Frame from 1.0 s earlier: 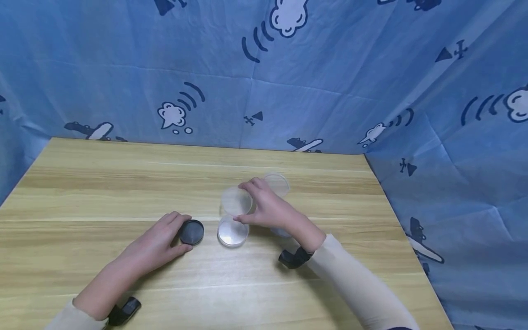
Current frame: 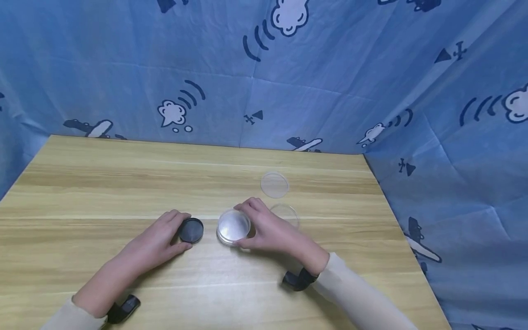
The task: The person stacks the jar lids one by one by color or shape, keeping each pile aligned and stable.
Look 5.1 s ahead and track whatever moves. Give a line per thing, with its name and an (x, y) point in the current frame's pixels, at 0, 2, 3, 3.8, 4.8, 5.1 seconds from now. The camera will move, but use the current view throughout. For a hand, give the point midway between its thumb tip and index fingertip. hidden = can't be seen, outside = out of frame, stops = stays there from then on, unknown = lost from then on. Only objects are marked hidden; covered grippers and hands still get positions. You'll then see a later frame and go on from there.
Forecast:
right hand: (244, 227) (242, 228) (255, 218) (295, 218) stops

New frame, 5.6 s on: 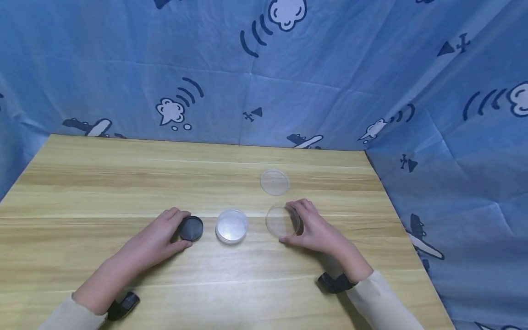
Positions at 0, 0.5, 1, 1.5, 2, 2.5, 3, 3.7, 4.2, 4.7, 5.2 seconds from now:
right hand: (293, 222) (291, 230) (291, 232) (290, 232) (291, 232) (291, 232) (298, 217) (299, 190) (291, 183) (287, 182) (284, 182)

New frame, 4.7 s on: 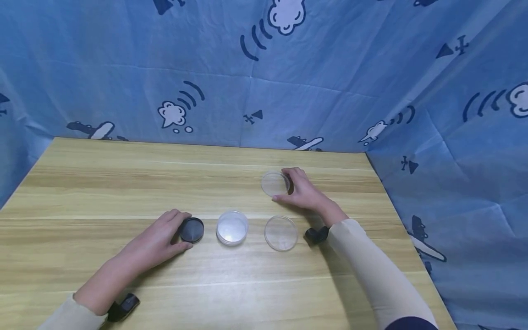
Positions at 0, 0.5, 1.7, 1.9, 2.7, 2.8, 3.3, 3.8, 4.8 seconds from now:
frosted clear round lid: (276, 184) (276, 184) (280, 190) (281, 193) (282, 206) (283, 208) (281, 216) (282, 225) (282, 231)
right hand: (287, 184) (285, 183) (290, 189) (290, 192) (293, 206) (293, 208) (292, 216) (292, 225) (292, 232)

